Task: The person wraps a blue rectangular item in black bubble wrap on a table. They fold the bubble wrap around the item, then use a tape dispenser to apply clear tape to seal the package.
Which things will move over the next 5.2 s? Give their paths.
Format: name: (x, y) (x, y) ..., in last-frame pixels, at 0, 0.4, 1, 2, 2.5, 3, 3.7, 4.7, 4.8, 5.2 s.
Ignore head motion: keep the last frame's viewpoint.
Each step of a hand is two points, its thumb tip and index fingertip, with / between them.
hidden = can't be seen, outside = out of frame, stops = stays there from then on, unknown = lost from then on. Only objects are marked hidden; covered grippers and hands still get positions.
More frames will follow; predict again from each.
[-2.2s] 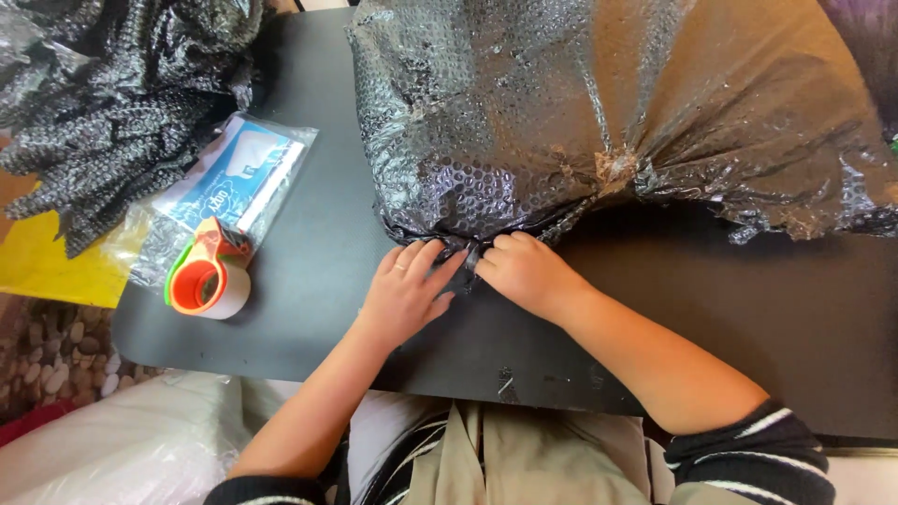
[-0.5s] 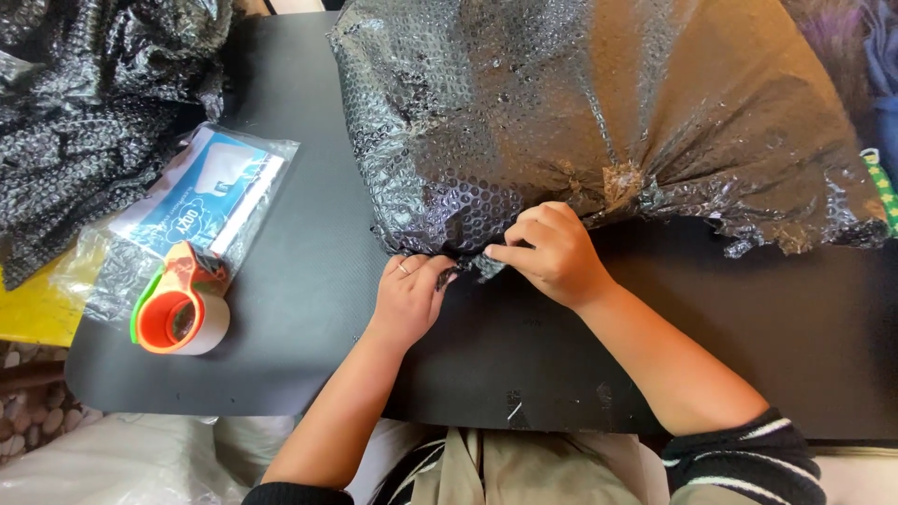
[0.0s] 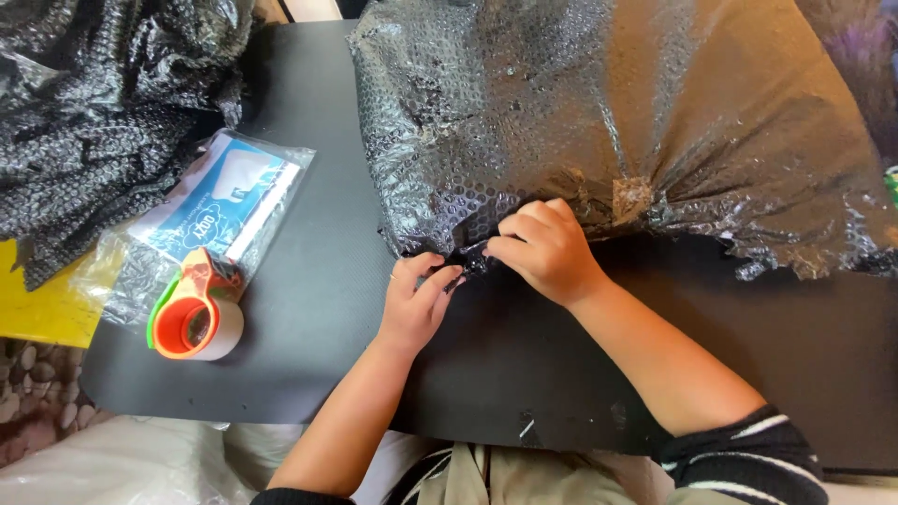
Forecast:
black bubble-wrapped package: (592, 123) (589, 124) (598, 119) (600, 139) (608, 122) (619, 131) (604, 139) stops
orange tape dispenser: (198, 313) (198, 313) (198, 313) (198, 313) (198, 313) (198, 313) (208, 304) (529, 382) (531, 379) (546, 369)
left hand: (453, 275)/(454, 266) (450, 269)/(445, 246) (351, 160)/(354, 146) (351, 40)/(370, 51) (463, 205)/(486, 171) (420, 247)/(424, 207) (239, 329)/(155, 299) (542, 459)/(515, 342) (546, 456)/(514, 339) (558, 439)/(536, 389)
right hand: (484, 236)/(497, 248) (463, 273)/(486, 253) (476, 259)/(483, 257) (482, 262)/(473, 250) (483, 263)/(479, 250) (474, 294)/(479, 264) (469, 464)/(487, 445) (580, 386)/(633, 359) (587, 375)/(626, 354) (602, 353)/(615, 368)

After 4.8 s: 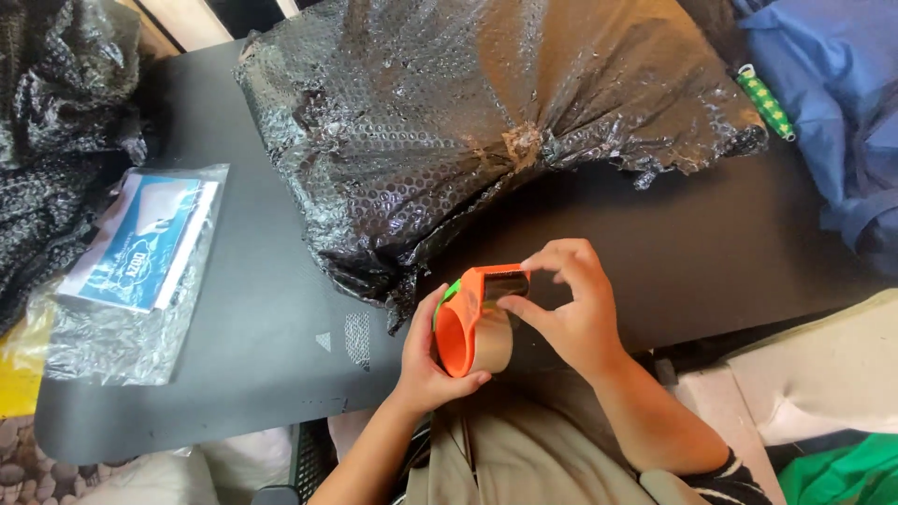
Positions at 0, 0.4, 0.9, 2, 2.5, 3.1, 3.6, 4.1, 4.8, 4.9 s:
black bubble-wrapped package: (473, 90) (473, 90) (473, 90) (473, 90) (473, 90) (473, 90) (473, 90) (474, 66) (462, 64) (458, 59)
orange tape dispenser: (473, 324) (483, 311) (466, 299) (499, 342) (498, 342) (230, 335) (150, 334) (170, 325) stops
strip of clear tape: hidden hidden hidden (565, 270) (552, 292) (556, 301) (490, 95) (332, 18) (319, 52) (319, 53)
left hand: (489, 381)/(440, 285) (496, 364)/(466, 324) (486, 348)/(452, 351) (488, 384)/(451, 374) (485, 394)/(449, 378) (229, 357)/(266, 318) (214, 268)/(173, 237) (346, 174)/(339, 131) (319, 144)/(307, 111) (280, 129)/(273, 97)
right hand: (502, 295)/(528, 266) (512, 274)/(524, 283) (483, 315)/(508, 304) (575, 245)/(591, 244) (544, 277)/(565, 282) (567, 317)/(587, 310) (470, 142)/(459, 85) (366, 100)/(337, 2) (358, 127)/(326, 38) (358, 127)/(326, 39)

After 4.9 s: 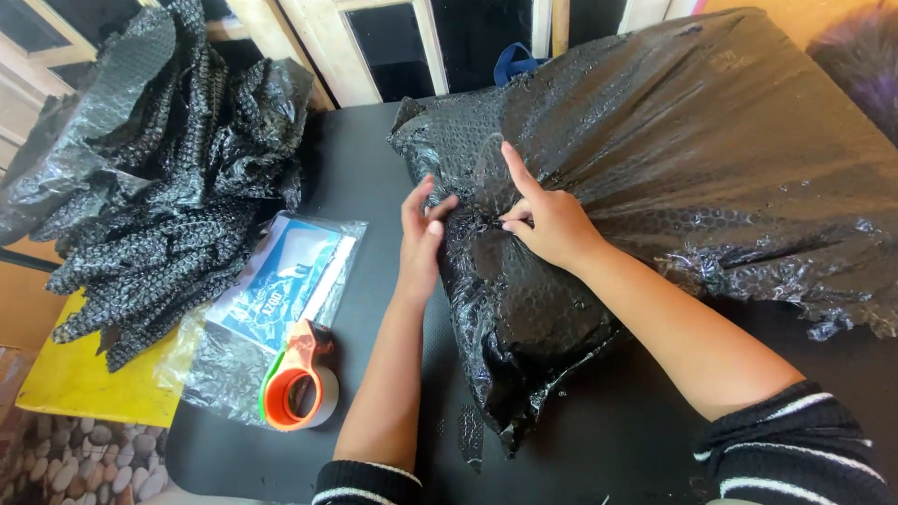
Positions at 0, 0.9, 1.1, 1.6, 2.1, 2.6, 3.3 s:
black bubble-wrapped package: (638, 185) (625, 193) stops
strip of clear tape: (491, 157) (436, 179) (460, 166) (481, 194) hidden hidden hidden
left hand: (442, 225)/(439, 192) (489, 262)/(486, 239) (489, 260)/(486, 238) (490, 261)/(487, 238) (491, 261)/(486, 240) (486, 264)/(478, 244) (488, 263)/(438, 214)
right hand: (511, 226)/(503, 147) (460, 205)/(449, 182) (467, 179)/(471, 167) (496, 199)/(502, 195) (484, 202)/(489, 170) (430, 275)/(462, 201) (419, 274)/(441, 203)

